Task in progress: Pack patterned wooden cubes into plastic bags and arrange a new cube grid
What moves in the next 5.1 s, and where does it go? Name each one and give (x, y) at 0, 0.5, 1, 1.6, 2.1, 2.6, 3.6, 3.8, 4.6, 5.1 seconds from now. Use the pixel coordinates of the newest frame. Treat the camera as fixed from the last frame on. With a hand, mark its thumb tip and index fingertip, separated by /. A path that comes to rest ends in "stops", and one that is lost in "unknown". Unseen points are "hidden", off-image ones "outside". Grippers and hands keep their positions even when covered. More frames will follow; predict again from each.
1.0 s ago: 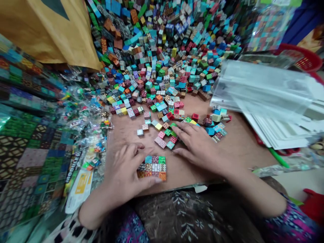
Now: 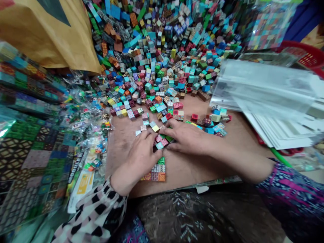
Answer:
patterned cube grid: (155, 171) (155, 171) (155, 171) (155, 171) (154, 169) (162, 169) (162, 163) (161, 163) (162, 169) (162, 169)
green and brown cube block: (170, 138) (171, 142) (174, 143) (175, 151) (176, 155) (176, 167) hidden hidden (173, 166) (173, 166)
pink and teal cube cluster: (161, 142) (160, 142) (160, 141) (154, 139) (151, 139) (151, 139) (151, 139) (151, 139) (153, 140) (150, 142)
left hand: (159, 148)/(160, 137) (159, 148)/(160, 137) (160, 145)/(159, 134) (155, 144)/(153, 130) (149, 177)/(151, 157) (160, 182)/(155, 157) (179, 188)/(182, 171) (178, 189)/(182, 172) (147, 148)/(146, 132) (147, 148)/(148, 132)
right hand: (167, 145)/(160, 135) (172, 152)/(161, 135) (177, 150)/(167, 136) (177, 161)/(164, 141) (179, 160)/(165, 145) (180, 179)/(169, 151) (169, 148)/(173, 151) (170, 146)/(171, 148) (164, 141)/(155, 137) (160, 144)/(147, 136)

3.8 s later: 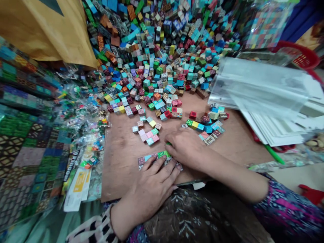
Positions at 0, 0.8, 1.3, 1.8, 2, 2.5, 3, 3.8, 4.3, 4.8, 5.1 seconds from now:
pink and teal cube cluster: (149, 136) (151, 137) (149, 139) (149, 140) (149, 141) (147, 146) (145, 150) hidden hidden hidden hidden
white, yellow and brown cube strip: (153, 123) (153, 123) (153, 123) (153, 123) (153, 123) (153, 123) (153, 123) (155, 124) (165, 146) stops
light blue cube strip: (184, 126) (184, 126) (184, 126) (184, 126) (184, 126) (184, 126) (184, 126) (184, 126) (184, 126) (186, 135) (179, 131)
left hand: (176, 185)/(181, 168) (145, 145)/(145, 130) (145, 145)/(147, 129) (141, 147)/(143, 133) (142, 147)/(144, 133) (143, 153)/(142, 141) (150, 175)/(141, 146) (156, 174)/(154, 146) (156, 174)/(155, 145) (161, 172)/(159, 146) (161, 172)/(159, 146)
right hand: (168, 143)/(170, 146) (162, 138)/(154, 135) (158, 141)/(145, 133) (161, 142)/(146, 130) (162, 144)/(146, 131) (158, 146)/(147, 142) (153, 149)/(146, 145) (158, 125)/(158, 124) (174, 144)/(168, 148) (191, 130)/(192, 132) (183, 132)/(179, 132)

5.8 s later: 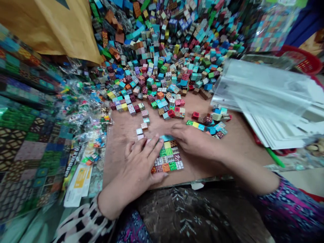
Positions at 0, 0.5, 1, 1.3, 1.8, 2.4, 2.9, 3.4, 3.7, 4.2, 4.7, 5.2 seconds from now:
patterned cube grid: (164, 159) (168, 157) (169, 155) (156, 151) (154, 153) (167, 154) (166, 156) (169, 157) stops
brown, white and blue cube block: hidden (206, 139) (204, 139) (200, 147) (200, 146) (196, 147) (189, 159) (189, 161) (191, 161) (186, 161) (189, 161) (192, 161)
left hand: (163, 170)/(163, 142) (172, 173)/(168, 140) (174, 170)/(169, 139) (186, 171)/(183, 146) (195, 165)/(189, 146) (178, 170)/(177, 141) (170, 168)/(170, 142) (174, 172)/(172, 142) (173, 171)/(172, 142) (173, 170)/(172, 142) (172, 168)/(171, 142) (172, 167)/(171, 142)
right hand: (176, 136)/(165, 138) (215, 129)/(206, 122) (210, 141)/(201, 133) (205, 149)/(199, 138) (208, 148)/(203, 142) (203, 151)/(196, 142) (194, 164)/(193, 160) (191, 168)/(193, 161) (187, 169)/(193, 140) (181, 169)/(182, 147) (179, 168)/(178, 150) (214, 130)/(211, 124)

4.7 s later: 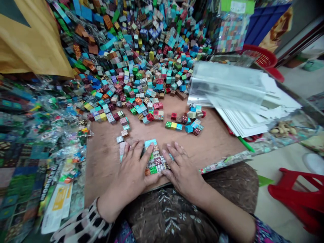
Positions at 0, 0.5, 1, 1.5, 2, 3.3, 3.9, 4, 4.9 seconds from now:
patterned cube grid: (154, 160) (154, 160) (157, 160) (139, 152) (139, 152) (157, 159) (156, 156) stops
blue and maroon cube cluster: (194, 127) (190, 128) (190, 140) (187, 146) (182, 143) (166, 148) (169, 147) stops
green, yellow and blue cube strip: (174, 126) (174, 126) (174, 126) (174, 126) (174, 126) (174, 126) (170, 125) (169, 125) (164, 138)
left hand: (156, 172)/(153, 146) (157, 171)/(152, 146) (162, 166)/(163, 149) (179, 148)/(178, 147) (173, 143)/(182, 140) (159, 171)/(153, 147) (163, 172)/(164, 152) (165, 172)/(164, 153) (167, 175)/(165, 148)
right hand: (163, 171)/(160, 153) (190, 129)/(189, 123) (191, 148)/(187, 133) (187, 151)/(180, 142) (187, 146)/(179, 137) (172, 150)/(161, 146) (175, 130)/(171, 124) (174, 130)/(169, 125) (177, 136)/(174, 138)

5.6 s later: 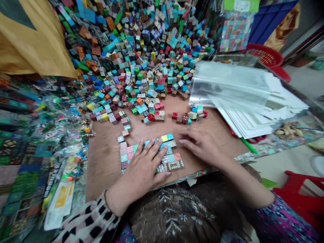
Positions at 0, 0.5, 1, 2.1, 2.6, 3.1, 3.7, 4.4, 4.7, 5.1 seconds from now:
patterned cube grid: (157, 155) (156, 155) (157, 156) (157, 157) (152, 159) (150, 160) (147, 159) (150, 159) (154, 158) (154, 158)
maroon spotted cube: (185, 119) (185, 125) (178, 150) (174, 149) hidden hidden hidden hidden (175, 150) (175, 150)
left hand: (168, 173)/(167, 148) (167, 173)/(166, 148) (168, 173)/(166, 148) (166, 172)/(166, 149) (136, 161)/(128, 139) (134, 162)/(122, 143) (130, 162)/(125, 143) stops
right hand: (181, 139)/(177, 134) (187, 126)/(184, 123) (183, 150)/(177, 152) (173, 169)/(165, 135) (171, 177)/(163, 138) (161, 175)/(156, 143) (153, 180)/(148, 149) (170, 153)/(166, 134) (187, 123)/(189, 107) (180, 132)/(176, 120)

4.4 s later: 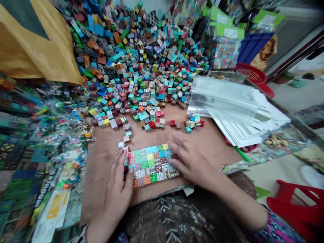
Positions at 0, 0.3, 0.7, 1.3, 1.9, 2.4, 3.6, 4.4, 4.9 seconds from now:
cream and teal cube pair: hidden hidden hidden (183, 143) (184, 140) (185, 145) (190, 146) (198, 147) (198, 146)
right hand: (170, 160)/(166, 141) (186, 131)/(188, 116) (180, 140)/(175, 128) (181, 141)/(180, 130) (178, 137)/(178, 128) (177, 134)/(180, 130) (192, 132)/(188, 131) (192, 145)/(190, 139) (190, 143)/(189, 138)

